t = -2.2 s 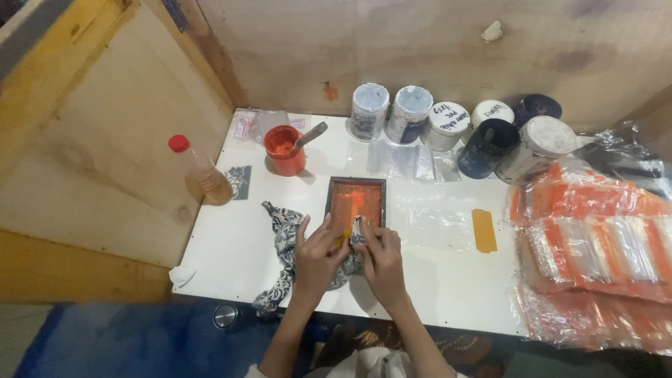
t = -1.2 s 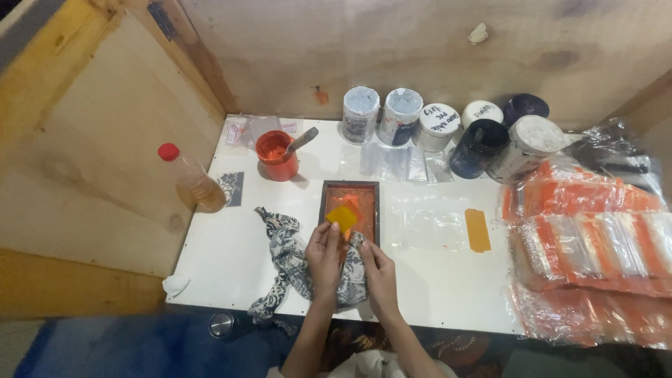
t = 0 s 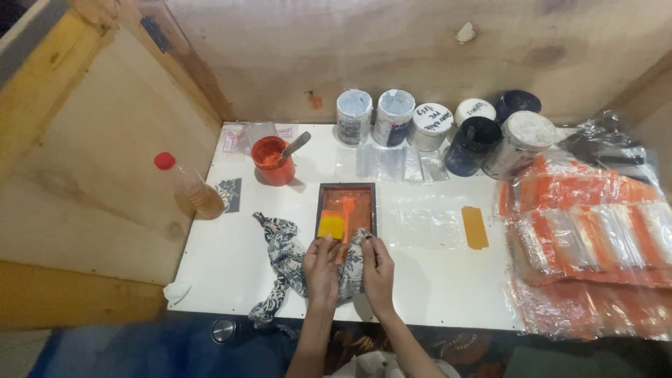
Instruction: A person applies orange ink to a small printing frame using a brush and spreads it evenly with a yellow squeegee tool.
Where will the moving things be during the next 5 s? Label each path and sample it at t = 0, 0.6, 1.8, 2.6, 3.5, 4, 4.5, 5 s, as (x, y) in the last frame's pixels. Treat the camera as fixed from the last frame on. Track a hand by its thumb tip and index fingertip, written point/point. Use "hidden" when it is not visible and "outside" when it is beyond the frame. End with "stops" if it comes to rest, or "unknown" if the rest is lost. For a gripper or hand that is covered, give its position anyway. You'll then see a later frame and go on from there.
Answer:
yellow squeegee: (332, 227) (336, 234) (343, 261) (343, 260) (343, 248) (348, 197) (344, 238) (347, 234)
black and white patterned cloth: (294, 262) (292, 264) (298, 273) (246, 242) stops
left hand: (330, 237)/(329, 238) (341, 245)/(337, 243) (341, 279)/(333, 251) (313, 261)/(295, 224) (322, 269)/(324, 227) (316, 262)/(318, 233) (308, 249)/(318, 229) (312, 257)/(319, 231)
right hand: (366, 243)/(356, 242) (360, 242)/(355, 234) (343, 331)/(350, 286) (344, 276)/(349, 260) (343, 258)/(348, 247) (352, 196)/(350, 196) (351, 247)/(347, 239) (356, 249)/(354, 241)

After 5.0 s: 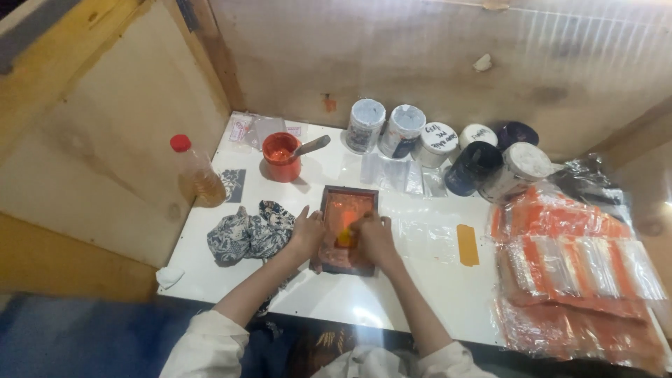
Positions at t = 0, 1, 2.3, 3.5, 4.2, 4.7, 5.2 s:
yellow squeegee: (346, 236) (345, 249) (344, 226) (341, 256) (334, 232) (340, 253) (349, 210)
right hand: (353, 252)/(353, 243) (352, 254)/(347, 248) (342, 232)/(341, 230) (347, 258)/(344, 253) (339, 233)/(337, 229) (347, 253)/(345, 250) (348, 210)/(350, 212)

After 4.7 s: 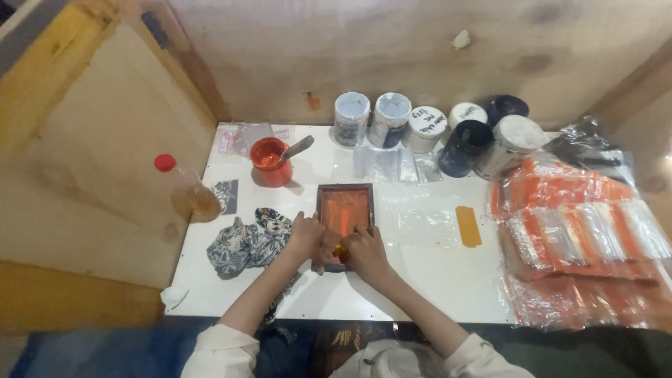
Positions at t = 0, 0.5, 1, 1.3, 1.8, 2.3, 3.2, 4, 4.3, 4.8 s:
yellow squeegee: (340, 251) (345, 208) (342, 243) (344, 245) (340, 219) (339, 241) (341, 216) (340, 246) (347, 253) (348, 211)
left hand: (318, 258)/(317, 239) (317, 252)/(316, 240) (313, 247)/(313, 235) (313, 252)/(314, 238) (312, 251)/(315, 238) (313, 246)/(316, 239) (312, 245)/(318, 236) (311, 246)/(318, 235) (312, 250)/(319, 238) (313, 240)/(320, 239)
right hand: (347, 251)/(345, 248) (343, 208)/(345, 209) (347, 244)/(346, 242) (354, 242)/(348, 241) (348, 221)/(343, 220) (346, 247)/(344, 241) (352, 221)/(345, 214) (341, 250)/(340, 245) (352, 256)/(350, 248) (350, 213)/(349, 212)

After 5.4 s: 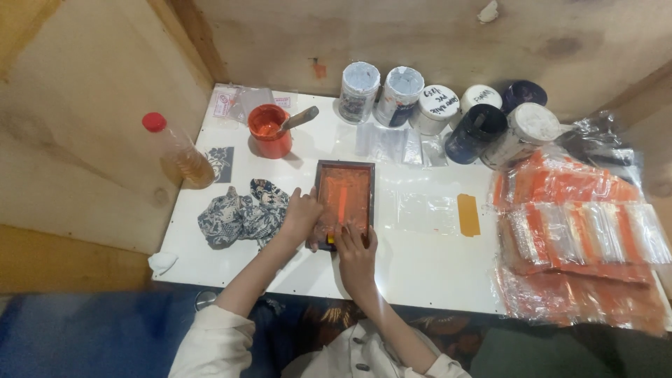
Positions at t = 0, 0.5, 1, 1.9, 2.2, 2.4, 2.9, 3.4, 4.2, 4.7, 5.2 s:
small printing frame with orange screen: (343, 205) (343, 204) (343, 205) (342, 202) (341, 203) (342, 203) (338, 203) (301, 206) (377, 215) stops
left hand: (307, 224)/(312, 214) (323, 203)/(311, 197) (319, 205)/(308, 209) (319, 208)/(309, 208) (317, 207)/(310, 207) (316, 206)/(310, 207) (314, 208)/(306, 208) (273, 211)/(265, 208) (345, 210)/(341, 218) (351, 214)/(347, 221) (348, 213)/(347, 224)
right hand: (340, 243)/(335, 232) (391, 224)/(386, 210) (395, 226)/(394, 214) (396, 227)/(394, 215) (396, 227)/(394, 215) (396, 227)/(394, 215) (396, 228)/(394, 215) (396, 226)/(397, 210) (388, 266)/(403, 233) (393, 263)/(394, 255) (394, 262)/(394, 253)

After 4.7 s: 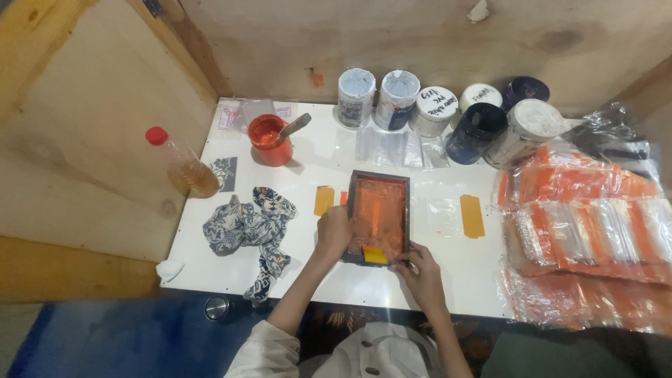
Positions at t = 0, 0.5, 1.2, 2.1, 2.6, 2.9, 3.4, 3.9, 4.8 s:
yellow squeegee: (375, 255) (375, 255) (375, 255) (375, 255) (369, 249) (375, 209) (370, 207) (373, 226) (361, 191)
left hand: (351, 218)/(347, 226) (348, 218)/(347, 229) (347, 215)/(341, 227) (320, 223)/(334, 202) (348, 247)/(350, 217) (348, 247)/(355, 204) (347, 248)/(352, 201) (350, 247)/(356, 199) (340, 241)/(350, 198)
right hand: (393, 267)/(394, 259) (394, 265)/(394, 256) (396, 263)/(396, 253) (390, 266)/(398, 244) (376, 257)/(372, 251) (384, 212)/(383, 208) (377, 209)/(374, 207) (383, 225)/(379, 224) (364, 190)/(361, 189)

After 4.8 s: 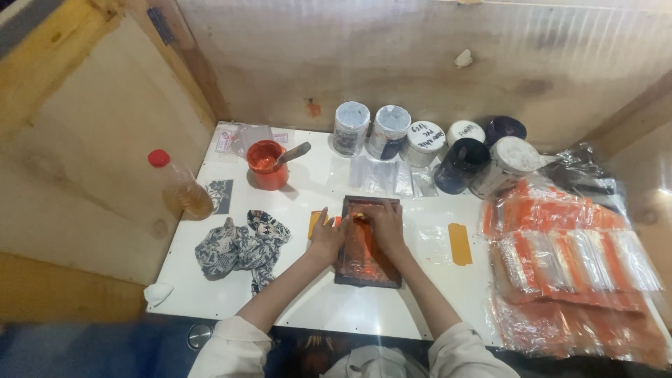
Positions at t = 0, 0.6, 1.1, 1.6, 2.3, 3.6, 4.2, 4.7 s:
yellow squeegee: (359, 216) (371, 257) (371, 237) (377, 241) (367, 257) (374, 248) (372, 218) (370, 262)
right hand: (361, 215)/(357, 214) (377, 256)/(376, 253) (374, 243)/(372, 239) (388, 242)/(383, 240) (372, 262)/(369, 259) (376, 253)/(377, 250) (374, 219)/(373, 219) (374, 266)/(373, 262)

